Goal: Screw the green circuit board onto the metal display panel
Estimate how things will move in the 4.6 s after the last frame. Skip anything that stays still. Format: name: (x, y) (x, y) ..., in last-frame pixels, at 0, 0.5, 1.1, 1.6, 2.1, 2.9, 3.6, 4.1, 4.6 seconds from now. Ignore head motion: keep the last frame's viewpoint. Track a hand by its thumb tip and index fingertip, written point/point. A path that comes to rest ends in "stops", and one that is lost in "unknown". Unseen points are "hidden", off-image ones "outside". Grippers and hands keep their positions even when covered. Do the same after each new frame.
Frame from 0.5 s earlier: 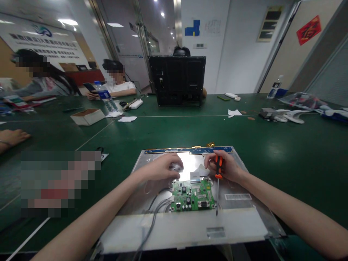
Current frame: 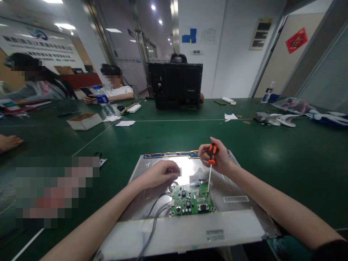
orange and black screwdriver: (212, 162) (200, 169) (221, 142) (211, 157) (221, 148) (219, 149) (218, 149) (215, 152) (193, 163)
left hand: (178, 175)/(179, 177) (175, 172)/(175, 175) (174, 170)/(174, 173) (177, 177)/(178, 179) (178, 181)/(179, 183) (178, 181)/(179, 183) (178, 181)/(178, 184) (177, 181)/(178, 183) (173, 188)/(175, 189)
right hand: (207, 138)/(200, 157) (202, 139)/(192, 162) (229, 119)/(216, 135) (211, 132)/(200, 150) (223, 125)/(210, 141) (216, 130)/(207, 144) (213, 134)/(204, 148) (210, 133)/(203, 150) (198, 145)/(195, 159)

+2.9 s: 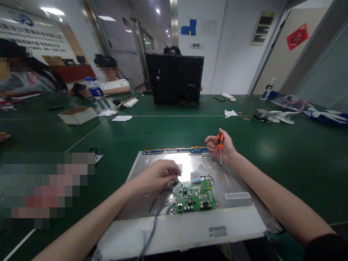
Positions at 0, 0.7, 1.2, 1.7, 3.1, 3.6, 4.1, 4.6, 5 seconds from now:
orange and black screwdriver: (220, 146) (219, 146) (216, 149) (195, 159) (192, 161) (192, 159) (190, 151) (190, 158) (182, 156)
left hand: (178, 178)/(179, 181) (178, 178)/(179, 181) (177, 178)/(178, 181) (174, 185)/(175, 186) (177, 185)/(178, 187) (178, 183)/(177, 185) (174, 186)/(176, 185) stops
right hand: (217, 126)/(208, 140) (214, 130)/(205, 144) (211, 129)/(204, 146) (200, 141)/(197, 156) (196, 147)/(194, 157) (197, 147)/(195, 155) (190, 142)/(192, 147) (184, 150)/(189, 134) (176, 150)/(181, 131)

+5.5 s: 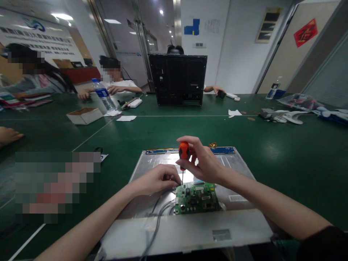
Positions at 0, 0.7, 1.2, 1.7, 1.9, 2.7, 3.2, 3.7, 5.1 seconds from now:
orange and black screwdriver: (184, 159) (183, 161) (182, 162) stops
right hand: (177, 163)/(177, 144) (179, 164)/(176, 146) (177, 166)/(175, 147) (176, 167)/(173, 149) (179, 169)/(170, 148) (176, 170)/(170, 151) (178, 167)/(169, 149) (180, 166)/(169, 148) (180, 164)/(169, 151)

